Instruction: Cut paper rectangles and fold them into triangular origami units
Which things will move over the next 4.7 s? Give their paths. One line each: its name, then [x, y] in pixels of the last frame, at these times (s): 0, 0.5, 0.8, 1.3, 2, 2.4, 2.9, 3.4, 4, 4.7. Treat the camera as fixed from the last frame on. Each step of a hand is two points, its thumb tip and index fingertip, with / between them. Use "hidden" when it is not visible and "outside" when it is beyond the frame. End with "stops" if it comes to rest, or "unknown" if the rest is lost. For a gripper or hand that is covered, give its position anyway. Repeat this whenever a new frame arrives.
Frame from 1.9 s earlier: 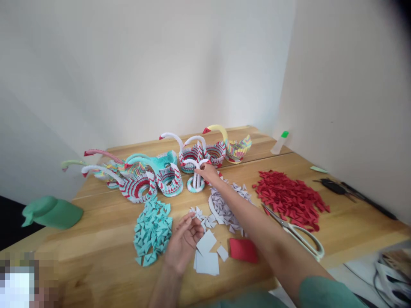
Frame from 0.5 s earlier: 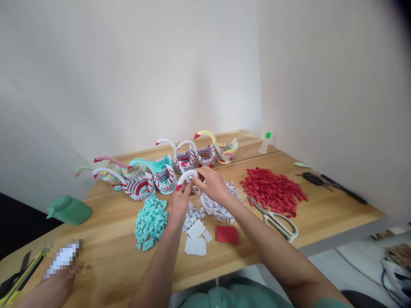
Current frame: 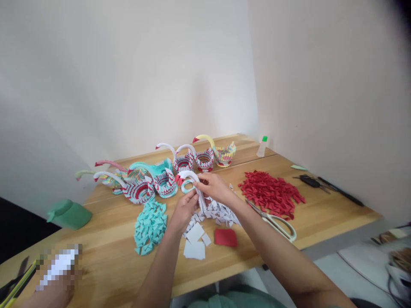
white origami swan necks with red beaks: [196, 182] [197, 185] [196, 179] [196, 179] [209, 171] [217, 174] stops
left hand: [201, 194]/[206, 187] [201, 195]/[204, 188] [195, 195]/[201, 194] [198, 196]/[201, 194] [190, 202]/[193, 199] [190, 201]/[195, 201] [188, 201]/[191, 200] [189, 206]/[188, 218] [198, 250]/[196, 267] [200, 252]/[196, 269]
right hand: [195, 183]/[198, 189] [196, 184]/[198, 187] [194, 177]/[197, 181] [193, 178]/[196, 179] [211, 173]/[210, 172] [216, 176]/[217, 174] [214, 173]/[213, 169] [209, 236]/[215, 243] [191, 194]/[188, 189] [188, 193]/[188, 188]

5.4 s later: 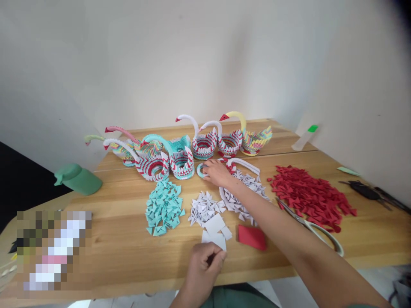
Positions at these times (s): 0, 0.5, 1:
right hand: [204, 178]/[205, 174] [205, 176]/[205, 174] [221, 159]/[220, 160]

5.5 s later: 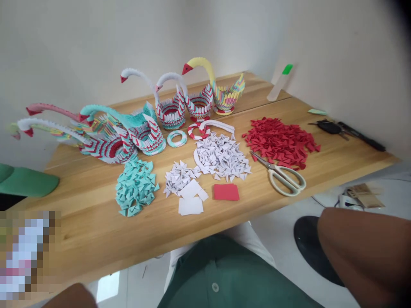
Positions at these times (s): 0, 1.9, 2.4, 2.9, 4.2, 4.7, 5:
white paper rectangle: [191, 191] [191, 191] [191, 191] [191, 191] [196, 191] [202, 193] [198, 194]

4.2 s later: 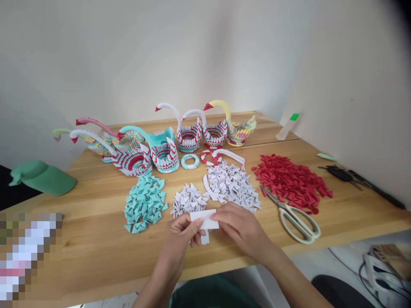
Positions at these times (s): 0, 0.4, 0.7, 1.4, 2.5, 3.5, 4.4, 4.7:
left hand: [203, 218]/[199, 232] [205, 220]/[205, 228] [211, 233]/[206, 218] [209, 225]/[205, 227] [206, 216]/[208, 225] [203, 214]/[205, 223] [194, 215]/[194, 219] [203, 224]/[203, 225]
right hand: [221, 219]/[211, 220] [217, 221]/[219, 226] [215, 219]/[217, 219] [215, 219]/[211, 208] [211, 213]/[209, 203] [210, 216]/[206, 202] [210, 217]/[210, 221] [207, 224]/[198, 224]

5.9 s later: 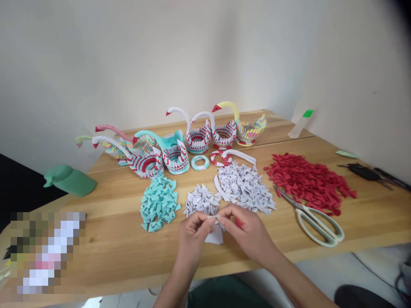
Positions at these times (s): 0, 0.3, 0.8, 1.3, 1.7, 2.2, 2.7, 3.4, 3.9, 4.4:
white paper rectangle: [213, 220] [216, 220] [217, 217] [215, 222] [216, 225] [220, 227] [222, 223] [224, 222] [223, 222] [218, 222]
left hand: [214, 218]/[211, 230] [216, 222]/[216, 231] [214, 218]/[214, 232] [208, 214]/[205, 232] [209, 214]/[210, 231] [219, 220]/[216, 232] [223, 227]/[222, 234] [218, 224]/[220, 231] [213, 220]/[214, 238] [218, 223]/[217, 239]
right hand: [219, 216]/[219, 224] [220, 216]/[220, 223] [222, 217]/[216, 209] [225, 229]/[213, 218] [224, 227]/[214, 223] [224, 225]/[217, 229] [225, 221]/[222, 231] [230, 219]/[228, 223] [235, 218]/[226, 219] [226, 227]/[220, 229]

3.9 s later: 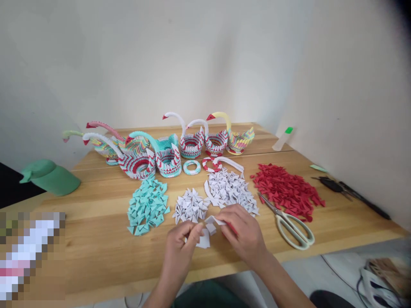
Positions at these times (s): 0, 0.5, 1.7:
left hand: [202, 222]/[202, 239] [206, 224]/[205, 240] [209, 237]/[211, 251]
right hand: [223, 220]/[215, 221] [215, 228]/[208, 231] [212, 229]/[209, 223]

